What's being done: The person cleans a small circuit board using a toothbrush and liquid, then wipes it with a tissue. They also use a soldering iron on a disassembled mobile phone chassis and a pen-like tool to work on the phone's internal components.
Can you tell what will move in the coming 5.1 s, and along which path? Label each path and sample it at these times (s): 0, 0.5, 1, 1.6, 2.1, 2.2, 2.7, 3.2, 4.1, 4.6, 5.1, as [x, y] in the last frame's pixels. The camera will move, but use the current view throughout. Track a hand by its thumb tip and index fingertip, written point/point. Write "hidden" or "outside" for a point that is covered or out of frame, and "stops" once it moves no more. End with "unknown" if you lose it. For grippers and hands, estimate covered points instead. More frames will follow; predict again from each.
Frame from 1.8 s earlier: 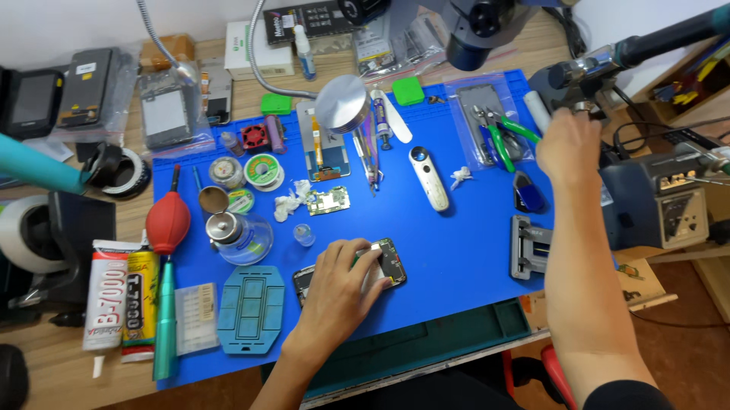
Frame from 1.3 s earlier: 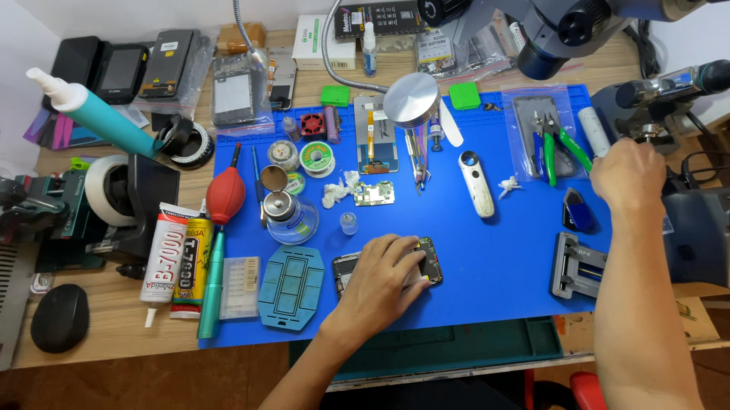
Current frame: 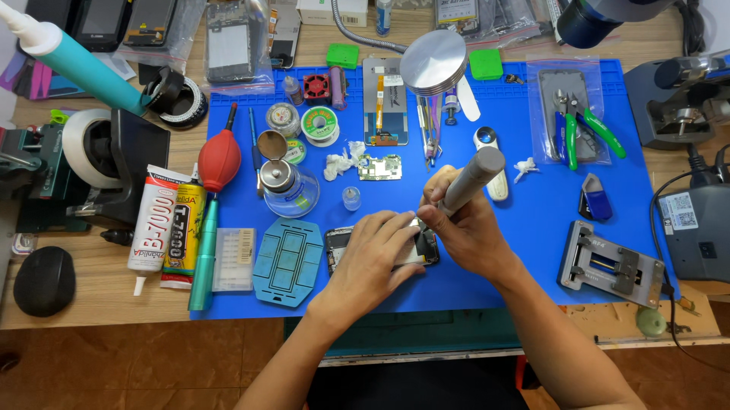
grey electric rotary pen tool: [462, 189] [455, 197] [460, 197] [462, 194] [479, 186] [478, 186] [472, 191] [470, 193] [470, 188] [476, 184] [496, 179]
left hand: [417, 268]/[418, 229] [425, 265]/[416, 227] [407, 235]/[410, 224] [420, 236]/[414, 233] [423, 229]/[418, 231] [423, 229]/[417, 231] [421, 237]/[418, 226] [418, 243]/[416, 222] [419, 244]/[416, 222] [423, 243]/[420, 222] [416, 225]/[414, 225]
right hand: [421, 204]/[434, 197] [418, 219]/[427, 211] [419, 216]/[429, 210] [422, 212]/[430, 210] [436, 200]/[447, 197] [434, 200]/[445, 196] [429, 205]/[440, 201] [429, 206]/[438, 203] [430, 206]/[439, 204] [437, 202]/[446, 199] [453, 196]/[461, 195]

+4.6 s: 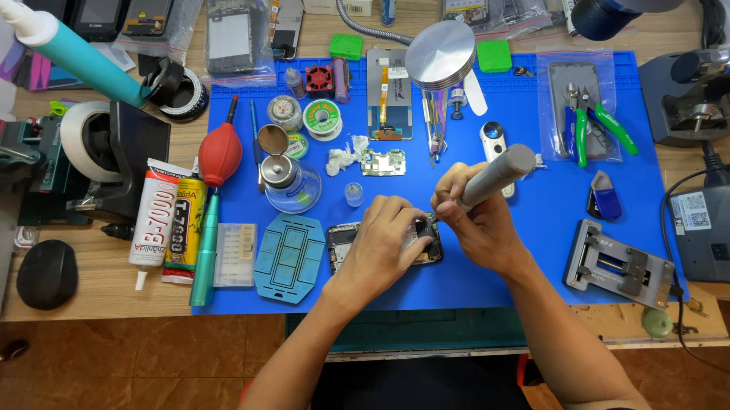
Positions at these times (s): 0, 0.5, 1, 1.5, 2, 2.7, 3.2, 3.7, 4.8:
grey electric rotary pen tool: [484, 184] [504, 180] [481, 193] [480, 194] [508, 189] [458, 202] [480, 213] stops
left hand: [427, 240]/[424, 219] [420, 222]/[417, 222] [418, 229]/[415, 229] [426, 233]/[419, 238] [424, 234]/[421, 238] [431, 225]/[425, 225] [428, 217]/[424, 217] [419, 207]/[430, 213] [438, 215]/[446, 193]
right hand: [442, 200]/[451, 197] [459, 194]/[467, 193] [437, 204]/[447, 202] [437, 210]/[447, 206] [466, 199]/[477, 196] [451, 221]/[462, 199] [438, 218]/[434, 218] [430, 214]/[429, 211] [547, 127]/[550, 131]

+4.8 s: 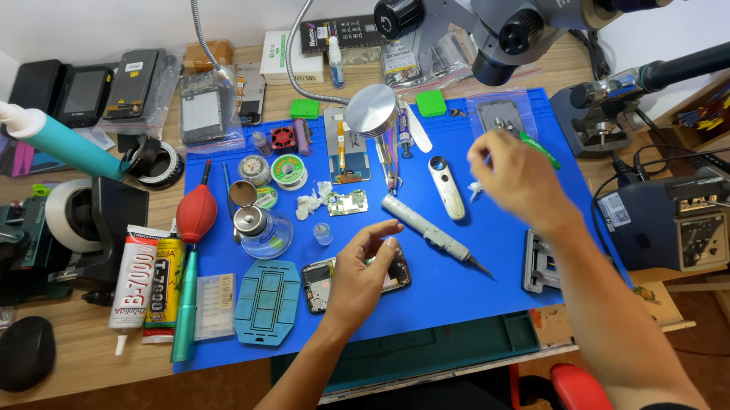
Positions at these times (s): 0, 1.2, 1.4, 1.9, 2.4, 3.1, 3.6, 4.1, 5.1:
grey electric rotary pen tool: [432, 233] [432, 233] [432, 233] [432, 233] [432, 233] [432, 233] [432, 233] [419, 222] [469, 202]
left hand: [393, 239]/[398, 219] [428, 217]/[436, 203] [427, 218]/[437, 204] [434, 226]/[443, 213] [433, 229]/[441, 216] [377, 240]/[385, 221] [397, 284]/[396, 255] [397, 275]/[393, 259] [393, 277]/[392, 263]
right hand: [473, 155]/[478, 158] [500, 78]/[504, 86] [506, 88]/[508, 108] [521, 99]/[534, 103] [510, 73]/[526, 93] [482, 186]/[494, 165] [419, 265]/[415, 261] [427, 244]/[431, 226] [389, 164]/[386, 158]

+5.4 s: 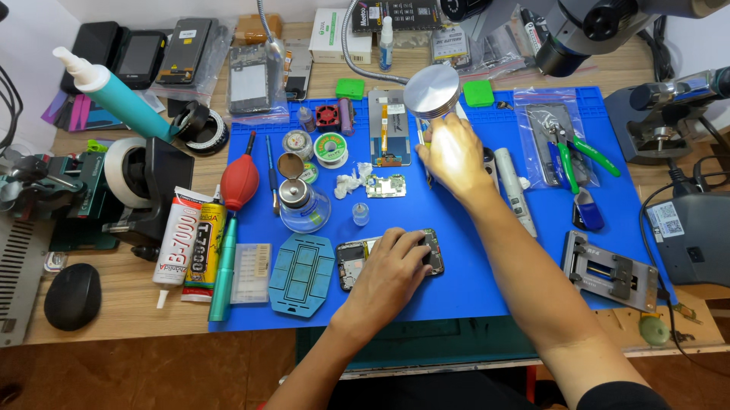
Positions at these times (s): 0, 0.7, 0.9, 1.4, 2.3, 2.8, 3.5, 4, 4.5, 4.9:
slim silver precision knife: [427, 159] [484, 171] [510, 238] [496, 256] [490, 253] [494, 251] [501, 251] [485, 239] [488, 235] [491, 232]
left hand: [426, 264]/[429, 248] [429, 268]/[428, 244] [429, 270]/[427, 243] [431, 271]/[428, 239] [430, 268]/[428, 239] [432, 268]/[426, 234] [428, 266]/[423, 234] [433, 266]/[424, 240] [434, 265]/[426, 235] [434, 264]/[431, 229]
right hand: [422, 149]/[432, 144] [476, 189]/[478, 177] [486, 234]/[477, 227] [463, 256]/[459, 245] [462, 250]/[461, 246] [464, 247]/[463, 246] [469, 245]/[466, 235] [454, 233]/[453, 229] [456, 230]/[455, 228] [461, 227]/[457, 227]

